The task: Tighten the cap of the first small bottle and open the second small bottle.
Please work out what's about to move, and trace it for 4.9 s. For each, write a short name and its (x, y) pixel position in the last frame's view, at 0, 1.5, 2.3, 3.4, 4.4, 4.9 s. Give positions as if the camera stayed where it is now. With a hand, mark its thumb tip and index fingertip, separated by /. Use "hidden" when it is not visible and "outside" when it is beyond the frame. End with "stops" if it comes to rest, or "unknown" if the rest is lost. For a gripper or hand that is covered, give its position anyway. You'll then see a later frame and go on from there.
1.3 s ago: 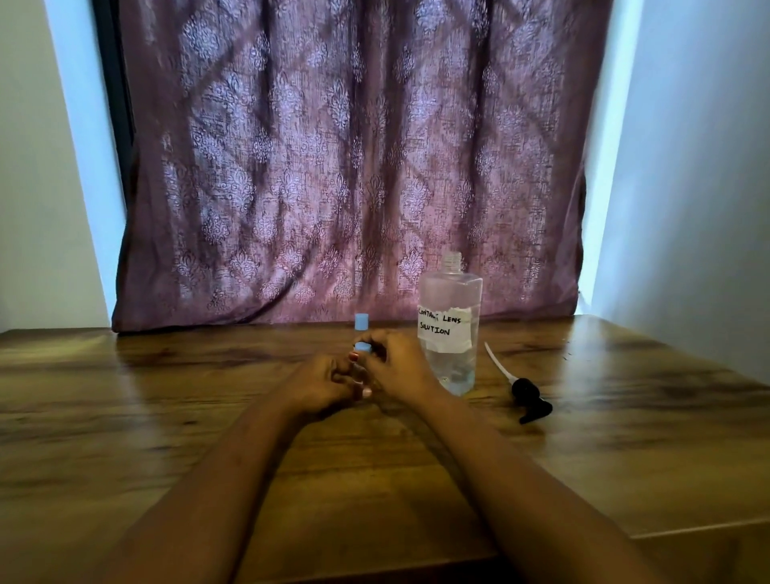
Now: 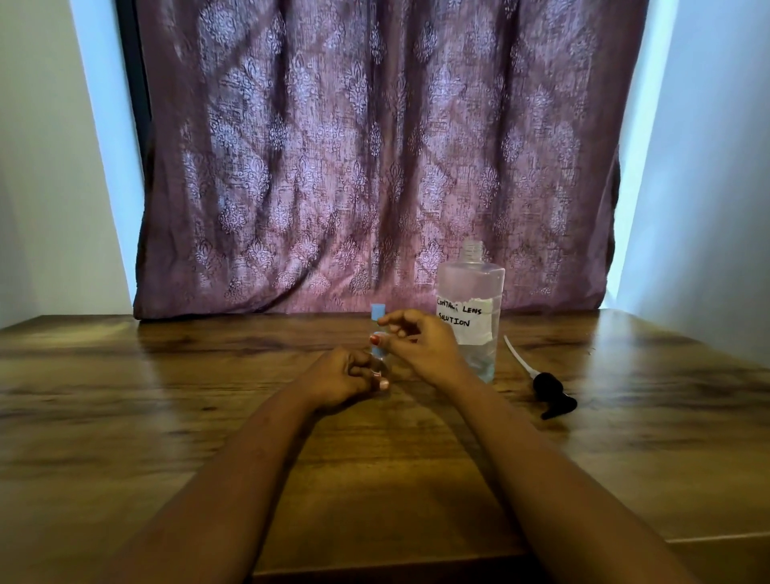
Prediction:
small blue cap: (379, 337) (380, 336) (381, 337) (381, 334) (410, 294) (400, 332)
left hand: (387, 392)/(391, 378) (384, 392)/(393, 375) (385, 389)/(390, 377) (381, 390)/(387, 378) (383, 391)/(392, 374) (370, 386)/(375, 371)
right hand: (374, 338)/(377, 320) (375, 344)/(373, 329) (375, 347)/(369, 331) (372, 336)/(376, 310) (406, 301)/(405, 280) (393, 333)/(396, 323)

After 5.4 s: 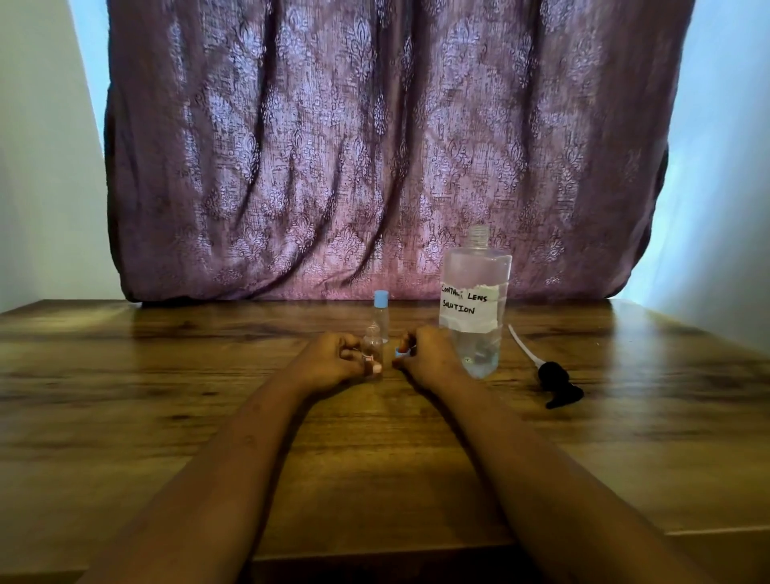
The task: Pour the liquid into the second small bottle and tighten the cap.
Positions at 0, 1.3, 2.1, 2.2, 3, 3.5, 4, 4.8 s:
large clear labeled bottle: (473, 305) (456, 300) (460, 316) (459, 317) (459, 315) (459, 313) stops
left hand: (378, 373)/(381, 359) (394, 373)/(390, 337) (380, 354)/(382, 332) stops
right hand: (392, 361)/(397, 353) (427, 325)/(460, 272) (440, 331)/(442, 283) (436, 333)/(439, 285) (444, 325)/(435, 285) (445, 322)/(436, 288) stops

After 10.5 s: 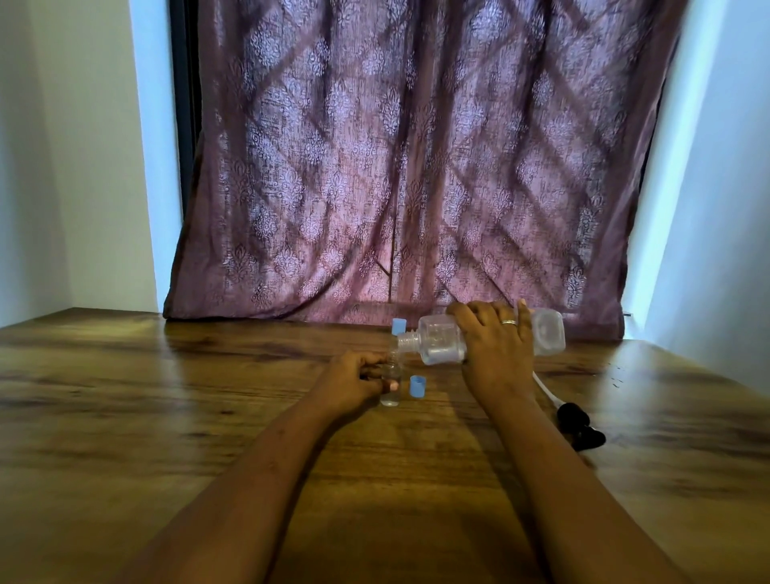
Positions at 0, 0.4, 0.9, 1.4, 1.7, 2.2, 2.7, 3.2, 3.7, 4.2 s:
large clear labeled bottle: (484, 336) (484, 337) (483, 336) (483, 336) (484, 336) (484, 342) (469, 342) (479, 344) stops
right hand: (471, 347)/(456, 316) (468, 345)/(456, 316) (471, 342)/(457, 316) (471, 343)/(455, 315) (472, 344)/(455, 316) (470, 353)/(462, 308) (444, 331)/(490, 300) (457, 313)/(524, 272) (419, 375)/(416, 356) (418, 397)/(413, 393)

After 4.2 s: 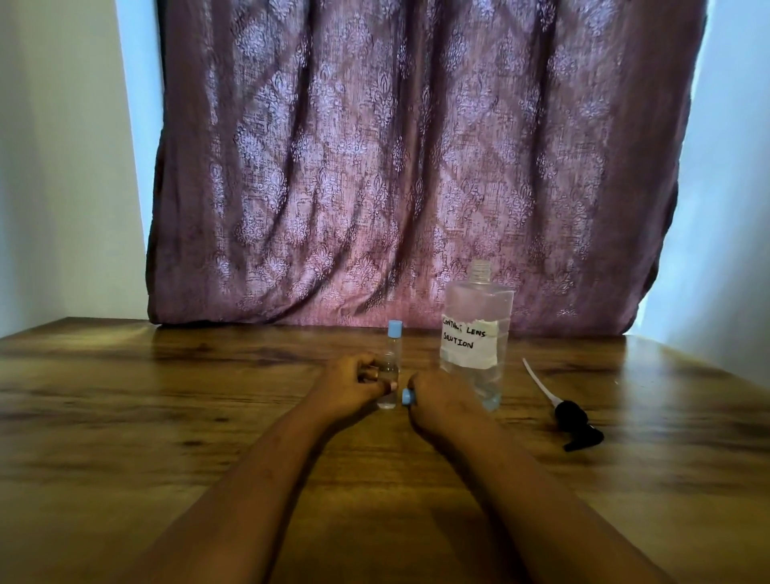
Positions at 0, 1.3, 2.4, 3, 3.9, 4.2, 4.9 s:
small blue cap: (408, 396) (395, 353) (397, 354) (398, 355) (399, 356) (405, 346) (404, 350)
left hand: (397, 384)/(396, 366) (398, 390)/(403, 372) (404, 391)/(408, 373) (399, 389)/(410, 377) (400, 389)/(411, 378) (408, 371)/(411, 361) (404, 385)/(412, 377)
right hand: (414, 399)/(410, 396) (386, 363)/(394, 343) (389, 361)/(384, 330) (377, 366)/(388, 318) (390, 361)/(389, 335) (395, 356)/(410, 337) (395, 359)/(409, 338)

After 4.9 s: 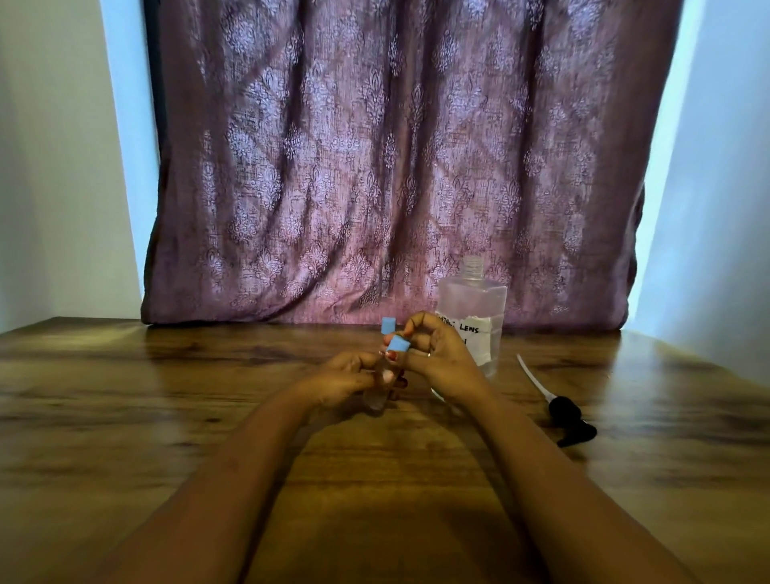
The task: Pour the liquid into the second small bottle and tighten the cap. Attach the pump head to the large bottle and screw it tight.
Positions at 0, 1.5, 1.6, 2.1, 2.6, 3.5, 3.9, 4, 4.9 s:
small clear bottle: (383, 383) (350, 346) stops
small blue cap: (397, 347) (349, 324) stops
black pump head with tube: (564, 412) (564, 412) (564, 412) (545, 388) (562, 324) (665, 114) (592, 112) (579, 108) (479, 236)
left hand: (398, 382)/(406, 374) (356, 332)/(328, 304) (367, 315)/(345, 285) (466, 362)/(431, 306) (454, 355)/(430, 308) (466, 361)/(451, 306) stops
right hand: (389, 356)/(402, 334) (376, 369)/(366, 347) (405, 324)/(399, 324) (536, 394)/(538, 385) (556, 310)/(563, 283) (594, 159)/(575, 176) (546, 161)/(530, 181) (537, 161)/(522, 180) (459, 250)/(462, 248)

